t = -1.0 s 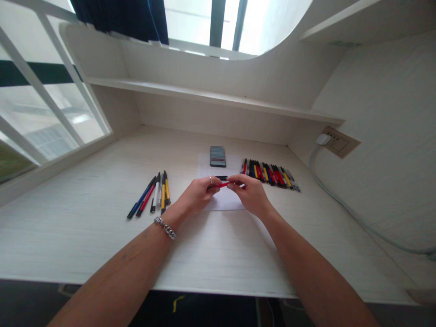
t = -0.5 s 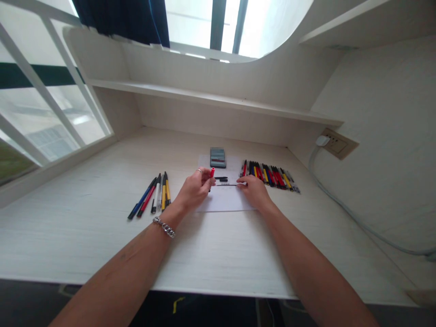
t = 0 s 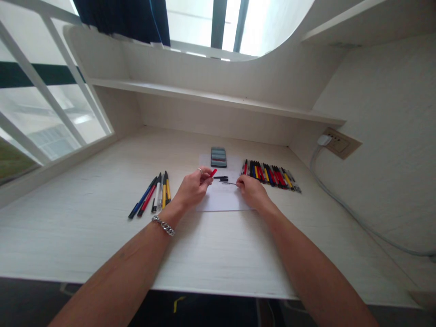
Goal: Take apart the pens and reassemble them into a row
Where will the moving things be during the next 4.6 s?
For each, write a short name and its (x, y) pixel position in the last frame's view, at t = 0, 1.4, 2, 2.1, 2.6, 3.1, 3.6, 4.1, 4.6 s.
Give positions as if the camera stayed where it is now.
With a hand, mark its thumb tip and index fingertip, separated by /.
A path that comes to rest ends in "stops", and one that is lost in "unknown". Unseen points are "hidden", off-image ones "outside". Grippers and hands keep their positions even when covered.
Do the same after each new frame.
red pen barrel: (213, 174) (217, 186) (214, 181) (214, 182) (213, 181) (214, 183) (215, 185) (212, 182) (207, 177)
thin ink refill: (230, 183) (229, 184) (230, 182) (229, 182) (235, 177) (232, 179) (228, 183) (225, 178) (219, 171)
left hand: (213, 179)/(213, 175) (215, 189)/(220, 187) (213, 185)/(216, 184) (214, 185)/(216, 184) (211, 185)/(214, 184) (211, 187)/(214, 185) (212, 189)/(216, 187) (211, 185)/(215, 183) (207, 181)/(209, 179)
right hand: (239, 183)/(236, 185) (235, 182)/(230, 182) (230, 184)/(227, 182) (230, 184)/(227, 183) (242, 179)/(239, 178) (245, 178)/(241, 177) (239, 182)/(233, 182) (237, 184)/(234, 180) (231, 180)/(228, 178)

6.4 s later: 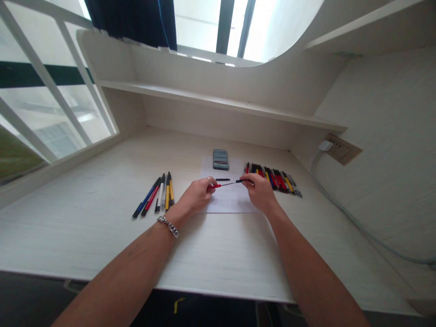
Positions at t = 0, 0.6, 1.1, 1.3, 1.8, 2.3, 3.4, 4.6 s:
black pen grip sleeve: (239, 181) (231, 186) (226, 188) (226, 188) (225, 187) (221, 184) (223, 185) (225, 189)
black pen tip section: (223, 179) (223, 179) (223, 179) (223, 179) (223, 179) (222, 179) (238, 184) (234, 187)
left hand: (214, 189)/(218, 188) (216, 190)/(220, 189) (220, 192)/(224, 189) (223, 192)/(224, 189) (221, 190)/(221, 189) (216, 187)/(217, 186) (218, 188)/(218, 186) (220, 191)/(220, 190)
right hand: (245, 182)/(240, 179) (236, 187)/(230, 184) (232, 189)/(226, 187) (231, 189)/(226, 186) (238, 179)/(233, 179) (228, 179)/(226, 176) (246, 185)/(242, 183) (242, 187)/(238, 186)

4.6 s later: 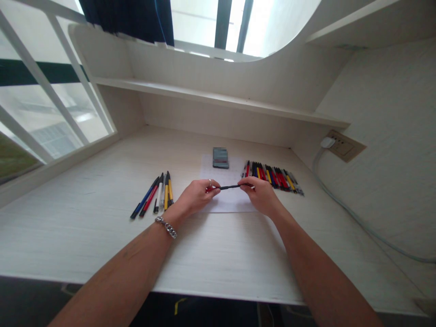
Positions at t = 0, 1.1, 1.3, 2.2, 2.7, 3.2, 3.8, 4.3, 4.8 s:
right hand: (242, 186)/(238, 185) (238, 189)/(234, 189) (238, 190)/(234, 189) (238, 190)/(233, 190) (240, 189)/(235, 189) (238, 189)/(234, 190) stops

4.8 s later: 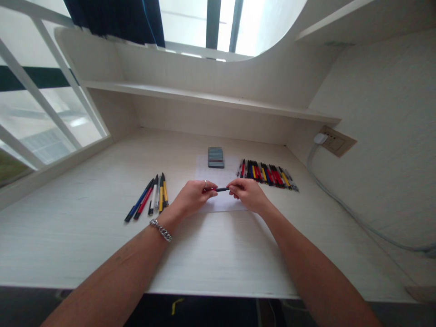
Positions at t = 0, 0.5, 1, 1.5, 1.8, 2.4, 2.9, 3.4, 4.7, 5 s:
right hand: (231, 188)/(228, 190) (229, 188)/(225, 191) (231, 187)/(226, 187) (226, 190)/(221, 188) (225, 191)/(225, 197) (223, 192)/(224, 202) (228, 189)/(227, 196) (231, 188)/(227, 192) (230, 189)/(226, 190) (229, 190)/(224, 190)

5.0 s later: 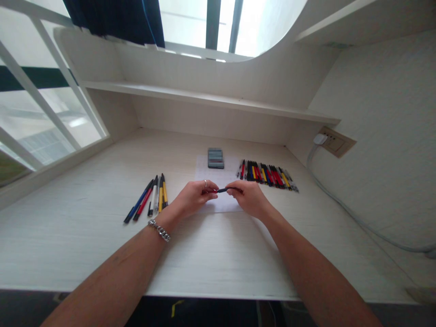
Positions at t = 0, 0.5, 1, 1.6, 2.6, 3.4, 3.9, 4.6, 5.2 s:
red pen barrel: (211, 192) (211, 191) (211, 191) (213, 189) (212, 190) (215, 188) (218, 188) (271, 172) (267, 178)
black pen grip sleeve: (221, 191) (222, 191) (222, 191) (223, 187) (222, 189) (226, 189) (239, 189) (258, 190) (258, 191)
black pen tip section: (227, 189) (227, 191) (227, 191) (229, 186) (227, 189) (231, 189) (240, 191) (253, 195) (253, 197)
left hand: (218, 196)/(219, 191) (217, 196)/(220, 190) (218, 196)/(218, 189) (218, 190)/(217, 192) (214, 193)/(215, 192) (216, 191)/(216, 188) (226, 194)/(223, 182) (215, 194)/(215, 189) (215, 198)/(216, 193)
right hand: (229, 191)/(224, 190) (227, 184)/(228, 201) (228, 188)/(228, 197) (232, 188)/(229, 186) (229, 186)/(229, 196) (231, 182)/(233, 195) (224, 193)/(219, 190) (282, 157)/(270, 176) (270, 158)/(259, 170)

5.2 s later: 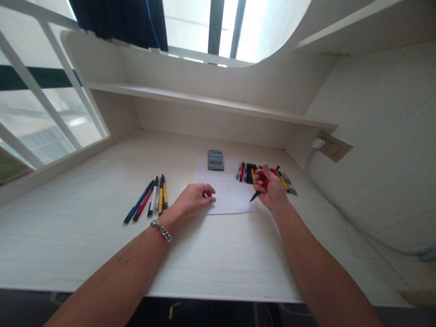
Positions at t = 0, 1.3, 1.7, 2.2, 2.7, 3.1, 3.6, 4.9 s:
red pen barrel: (266, 181) (248, 185) (249, 184) (244, 186) (234, 188) (225, 190) (224, 196) (295, 183)
black pen grip sleeve: (257, 193) (233, 189) (234, 188) (226, 192) (219, 191) (212, 186) (212, 187) (290, 175)
black pen tip section: (252, 199) (229, 190) (229, 189) (222, 192) (213, 191) (207, 184) (206, 184) (289, 172)
left hand: (215, 199)/(216, 194) (216, 203)/(217, 196) (216, 202)/(216, 196) (221, 195)/(222, 197) (216, 194)/(215, 197) (209, 187)/(209, 185) (209, 188)/(210, 184) (212, 197)/(211, 194)
right hand: (269, 161)/(258, 173) (234, 188)/(232, 190) (232, 187)/(233, 189) (226, 185)/(225, 190) (242, 172)/(235, 180) (232, 189)/(229, 191) (232, 203)/(227, 200) (298, 188)/(299, 187)

